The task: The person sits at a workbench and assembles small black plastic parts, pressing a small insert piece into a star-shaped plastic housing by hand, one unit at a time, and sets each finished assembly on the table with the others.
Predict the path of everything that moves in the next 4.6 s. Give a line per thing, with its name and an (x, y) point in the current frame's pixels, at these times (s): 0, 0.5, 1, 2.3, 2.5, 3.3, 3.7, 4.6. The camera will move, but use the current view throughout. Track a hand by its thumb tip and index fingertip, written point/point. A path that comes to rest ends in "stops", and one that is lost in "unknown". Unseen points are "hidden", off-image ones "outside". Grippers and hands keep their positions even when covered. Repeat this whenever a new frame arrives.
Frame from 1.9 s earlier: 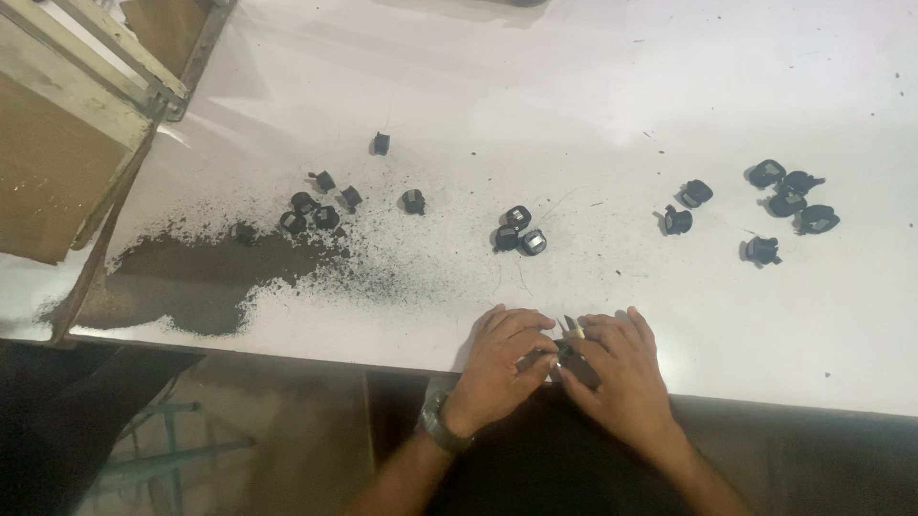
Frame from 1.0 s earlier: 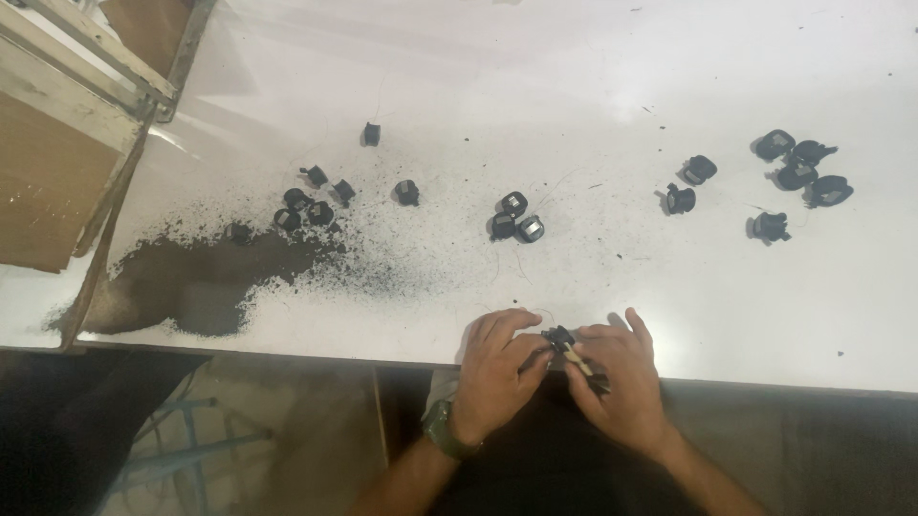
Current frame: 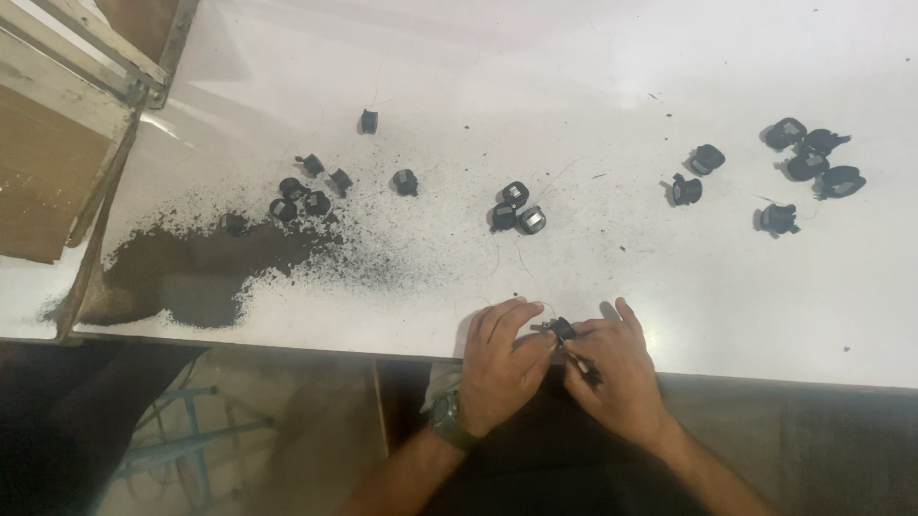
small knife with pale yellow handle: (579, 363) (586, 373) (585, 368) (588, 306) stops
right hand: (571, 362)/(572, 345) (573, 367)/(576, 358) (576, 360)/(573, 346) (573, 350)/(581, 314) stops

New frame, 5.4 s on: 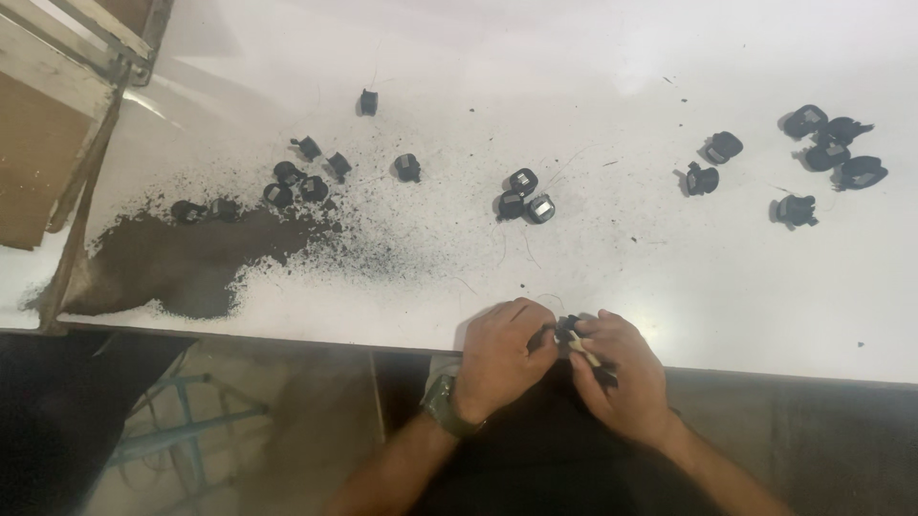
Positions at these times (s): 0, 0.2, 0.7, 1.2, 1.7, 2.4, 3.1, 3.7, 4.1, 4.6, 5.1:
small knife with pale yellow handle: (585, 354) (589, 355) (597, 363) (599, 365) (677, 276) (640, 294) (638, 291) (600, 283) (583, 292) (586, 296) (588, 336)
black plastic housing: (569, 327) (570, 327) (577, 328) (576, 329) (657, 249) (752, 169) stops
black plastic housing: (539, 209) (539, 209) (539, 209) (539, 209) (539, 209) (542, 209) (544, 206) (551, 315) (561, 312) stops
thin dark pick tool: (538, 338) (542, 340) (551, 345) (532, 320) (515, 295) hidden hidden hidden hidden hidden hidden
left hand: (555, 330)/(549, 329) (553, 331)/(550, 329) (558, 334)/(551, 337) (560, 335)/(555, 336) (524, 295)/(519, 290) (555, 217)/(535, 199) (554, 217)/(539, 196) (538, 316)/(562, 304) (532, 317)/(548, 290) (547, 339)/(550, 318) (548, 337)/(545, 321)
right hand: (575, 355)/(590, 338) (578, 352)/(588, 339) (583, 359)/(590, 345) (586, 355)/(594, 346) (674, 289)/(690, 273) (648, 313)/(638, 306) (648, 311)/(638, 304) (585, 338)/(591, 297) (564, 332)/(578, 299) (565, 333)/(581, 308) (581, 341)/(592, 323)

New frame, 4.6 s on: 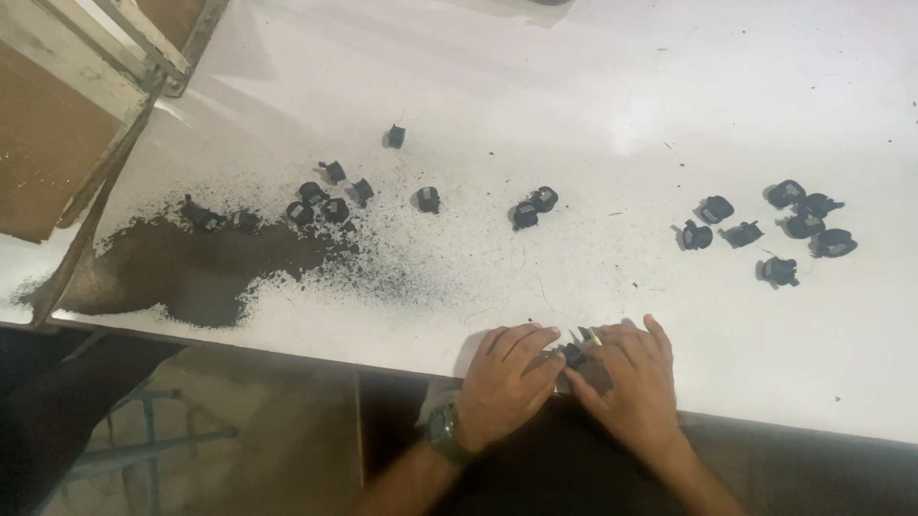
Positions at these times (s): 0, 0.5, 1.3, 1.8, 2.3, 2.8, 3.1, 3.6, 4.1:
small knife with pale yellow handle: (592, 340) (594, 378) (580, 389) (580, 390) (580, 400) (578, 393) (603, 344) (585, 340) (582, 346)
left hand: (555, 378)/(560, 358) (556, 376)/(554, 361) (557, 379)/(556, 368) (556, 369)/(549, 359) (548, 368)/(548, 358) (545, 367)/(547, 358) (542, 364)/(538, 358) (541, 361)/(541, 349) (558, 377)/(560, 367)
right hand: (571, 374)/(588, 350) (586, 383)/(599, 366) (570, 388)/(577, 369) (573, 389)/(580, 373) (569, 393)/(574, 382) (570, 388)/(568, 374) (593, 374)/(591, 353) (568, 381)/(580, 350) (567, 390)/(577, 358)

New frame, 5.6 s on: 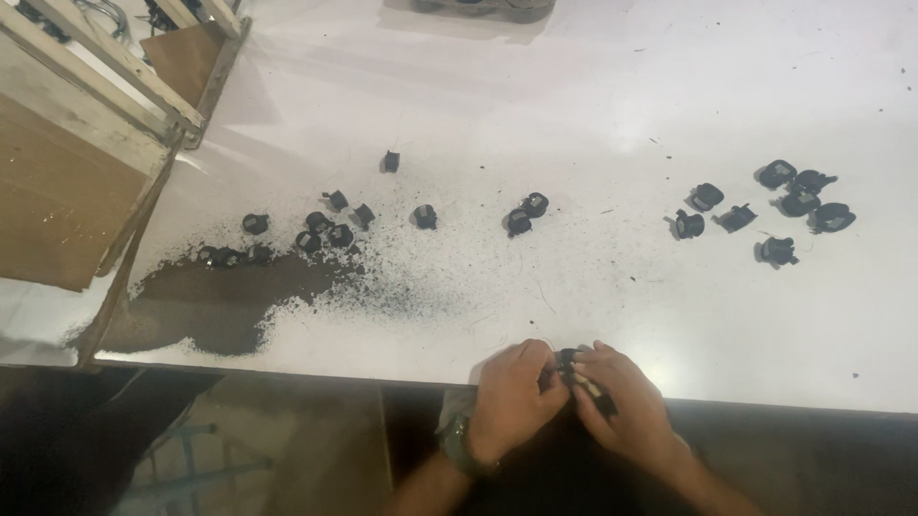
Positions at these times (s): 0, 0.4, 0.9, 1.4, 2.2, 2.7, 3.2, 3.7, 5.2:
small knife with pale yellow handle: (587, 384) (591, 388) (589, 391) (731, 309) (726, 308) (717, 310) (682, 312) (605, 326) (594, 382)
black plastic housing: (567, 360) (570, 361) (569, 360) (707, 201) stops
black plastic housing: (518, 222) (518, 222) (518, 222) (518, 222) (520, 218) (521, 365) (561, 341) (576, 348) (576, 349)
left hand: (555, 374)/(545, 368) (555, 374)/(548, 368) (556, 376)/(549, 369) (556, 367)/(557, 359) (539, 226)/(513, 213) (541, 376)/(534, 348) (582, 344)/(573, 343) (564, 358)/(567, 320) (563, 364)/(560, 353)
right hand: (578, 386)/(581, 363) (581, 388)/(582, 366) (577, 387)/(575, 368) (729, 318)/(751, 300) (722, 319)/(738, 302) (719, 321)/(727, 305) (689, 334)/(684, 319) (581, 377)/(594, 335) (584, 380)/(588, 361)

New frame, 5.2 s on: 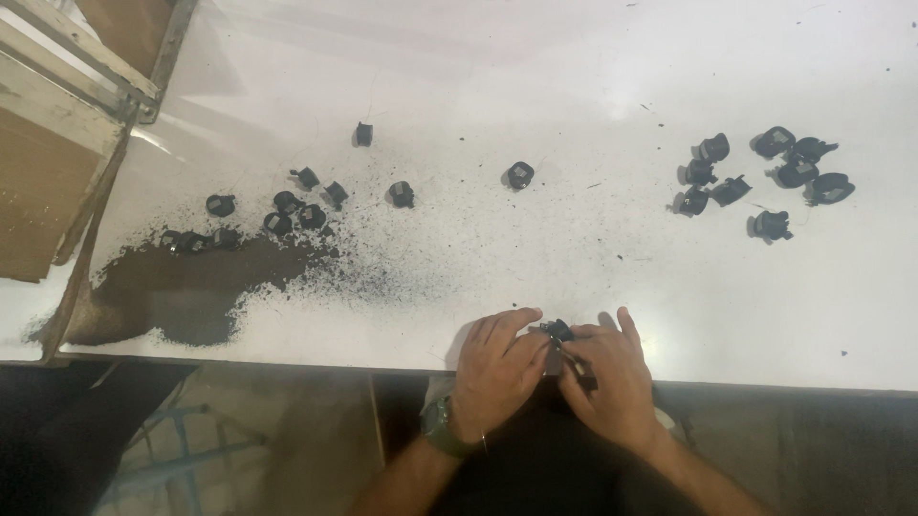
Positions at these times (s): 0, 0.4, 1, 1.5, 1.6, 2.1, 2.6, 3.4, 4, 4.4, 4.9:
small knife with pale yellow handle: (577, 365) (575, 367) (574, 374) (573, 370) (572, 368) (595, 313) (576, 312) (570, 323) (572, 319) (584, 359) (579, 368)
thin dark pick tool: hidden hidden hidden hidden hidden (497, 343) (523, 344) (524, 351) (525, 357) (531, 356) (532, 362)
left hand: (544, 348)/(542, 336) (550, 348)/(545, 337) (539, 347)/(538, 337) (539, 345)/(538, 335) (537, 345)/(537, 335) (510, 335)/(506, 329) (542, 337)/(540, 324) (544, 353)/(543, 349) (532, 348)/(526, 344) (540, 347)/(534, 343) (544, 354)/(538, 348)
right hand: (567, 363)/(571, 344) (566, 366)/(570, 345) (565, 370)/(564, 355) (565, 362)/(560, 348) (565, 362)/(559, 347) (589, 346)/(586, 323) (559, 352)/(569, 318) (558, 364)/(566, 336) (558, 361)/(567, 326) (574, 361)/(585, 343) (566, 361)/(569, 344)

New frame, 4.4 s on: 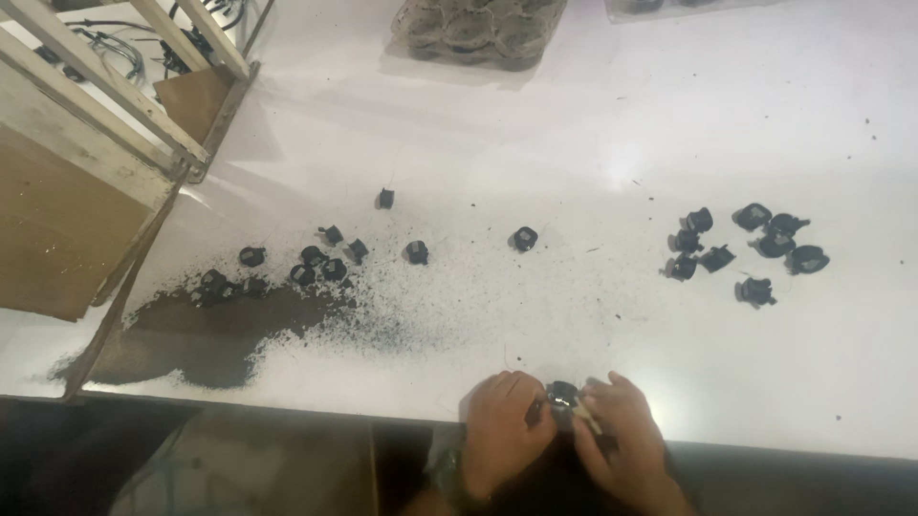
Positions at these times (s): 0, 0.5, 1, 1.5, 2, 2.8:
small knife with pale yellow handle: (587, 416) (582, 425) (664, 369) (739, 318) (671, 340) (673, 203)
black plastic housing: (562, 396) (560, 394) (570, 392) (830, 300) (830, 300) hidden
thin dark pick tool: (535, 411) (536, 417) (537, 416) (523, 412) (325, 414) (379, 365)
left hand: (544, 403)/(538, 398) (548, 410)/(542, 403) (551, 405)/(547, 399) (546, 398)/(545, 392) (329, 407)/(325, 407) (387, 353)/(378, 355)
right hand: (577, 418)/(587, 400) (569, 418)/(572, 400) (575, 409)/(572, 397) (744, 329)/(756, 313) (677, 359)/(680, 343) (674, 233)/(671, 211)

